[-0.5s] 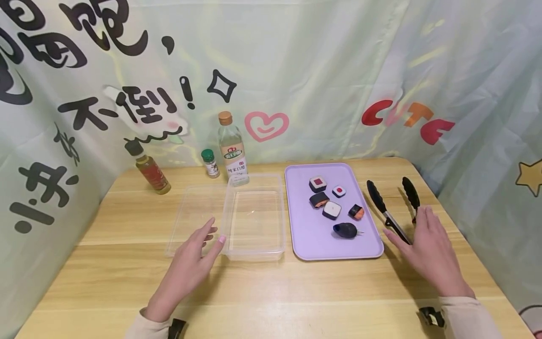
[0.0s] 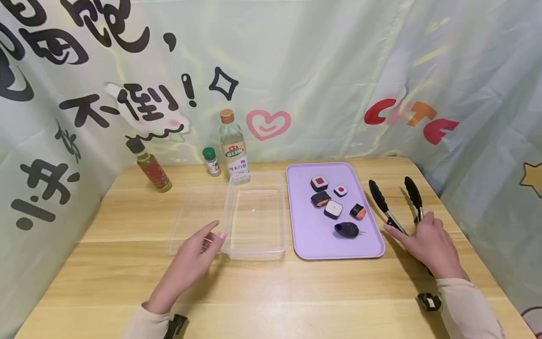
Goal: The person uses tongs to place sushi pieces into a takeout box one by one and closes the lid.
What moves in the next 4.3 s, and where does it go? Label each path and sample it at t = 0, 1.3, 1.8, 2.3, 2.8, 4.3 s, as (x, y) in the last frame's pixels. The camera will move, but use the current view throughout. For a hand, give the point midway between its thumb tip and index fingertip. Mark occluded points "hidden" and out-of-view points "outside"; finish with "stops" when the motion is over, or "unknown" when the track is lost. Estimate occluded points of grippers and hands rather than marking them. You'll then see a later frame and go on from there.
black-tipped metal tongs: (406, 220) (410, 222) (409, 227) (402, 229) (395, 231) (388, 219)
small orange roe sushi: (358, 212) (358, 212) (358, 212) (358, 212) (358, 212) (359, 200)
right hand: (413, 226) (422, 221) (413, 235) (406, 233) (402, 235) (401, 223)

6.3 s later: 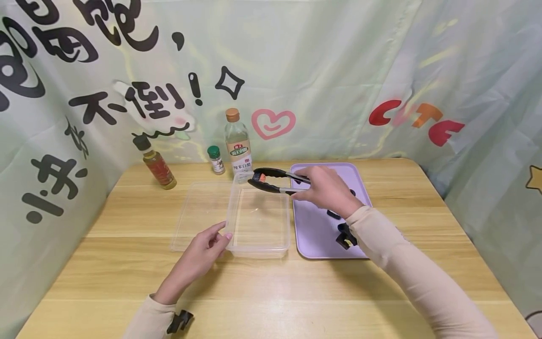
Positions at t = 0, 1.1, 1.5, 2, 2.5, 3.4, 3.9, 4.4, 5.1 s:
black-tipped metal tongs: (291, 184) (289, 183) (304, 182) (326, 188) (349, 200) (373, 216) stops
small orange roe sushi: (260, 177) (268, 193) stops
right hand: (297, 188) (294, 185) (308, 183) (332, 192) (357, 203) (381, 222) stops

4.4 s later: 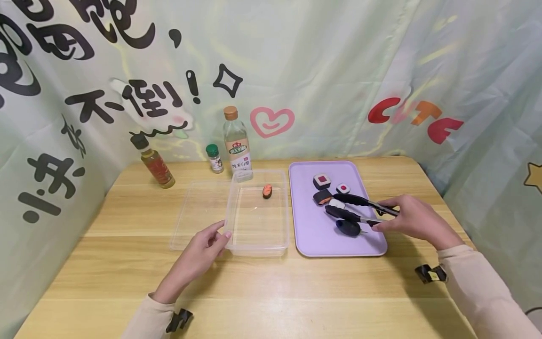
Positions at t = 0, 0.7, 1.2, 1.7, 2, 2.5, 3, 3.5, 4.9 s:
black-tipped metal tongs: (372, 214) (372, 213) (372, 205) (363, 194) (349, 189) (330, 184) (301, 183) (287, 183) (324, 182)
white-topped square sushi roll: (336, 204) (337, 204) (337, 195) (328, 186) (315, 181) (293, 177) (267, 179) (252, 179) (239, 236)
right hand: (382, 219) (382, 218) (383, 210) (373, 199) (360, 193) (339, 188) (311, 186) (296, 187) (333, 185)

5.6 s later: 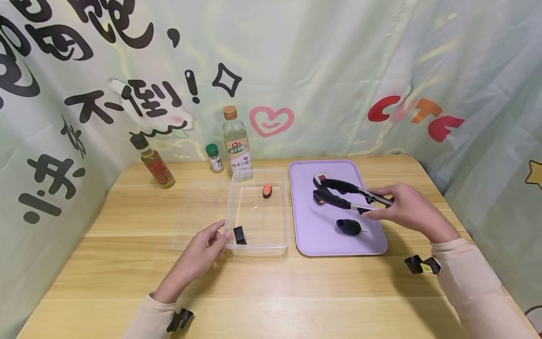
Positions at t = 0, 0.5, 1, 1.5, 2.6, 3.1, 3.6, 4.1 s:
black-tipped metal tongs: (361, 201) (382, 219) (392, 234) (395, 239) (387, 235) (381, 225) (371, 214) (357, 203)
black toy mouse: (349, 227) (349, 227) (349, 227) (349, 227) (343, 220) (338, 212) (325, 200) (314, 194)
right hand: (370, 206) (392, 224) (401, 239) (403, 244) (397, 241) (391, 230) (382, 219) (367, 207)

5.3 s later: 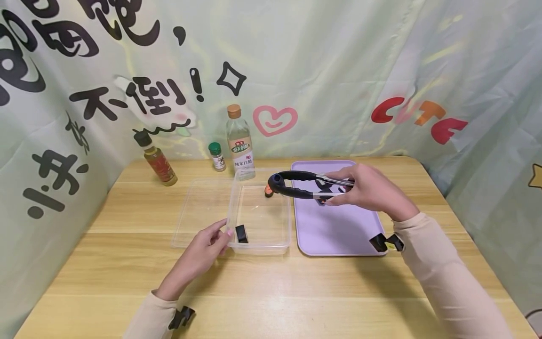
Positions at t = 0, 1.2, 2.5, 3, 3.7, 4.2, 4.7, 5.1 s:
black-tipped metal tongs: (323, 187) (304, 185) (338, 191) (351, 200) (360, 204) (362, 207) stops
black toy mouse: (278, 183) (257, 195) (250, 201) stops
right hand: (332, 191) (312, 187) (347, 196) (359, 204) (368, 208) (371, 212) stops

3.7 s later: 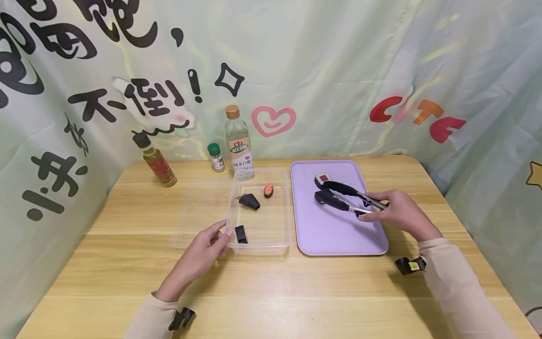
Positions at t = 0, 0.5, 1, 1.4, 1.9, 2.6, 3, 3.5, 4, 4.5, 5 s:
black-tipped metal tongs: (359, 203) (361, 206) (360, 210) (359, 210) (359, 209) (361, 206) (359, 203) (352, 199) (344, 196) (333, 197) (322, 197)
black sushi roll with salmon filling: (324, 197) (324, 197) (324, 196) (324, 196) (324, 195) (324, 191) (322, 188) (313, 184) (303, 182) (290, 184) (280, 187)
right hand: (367, 208) (369, 211) (369, 214) (368, 214) (368, 215) (370, 211) (369, 208) (362, 204) (354, 202) (342, 201) (330, 202)

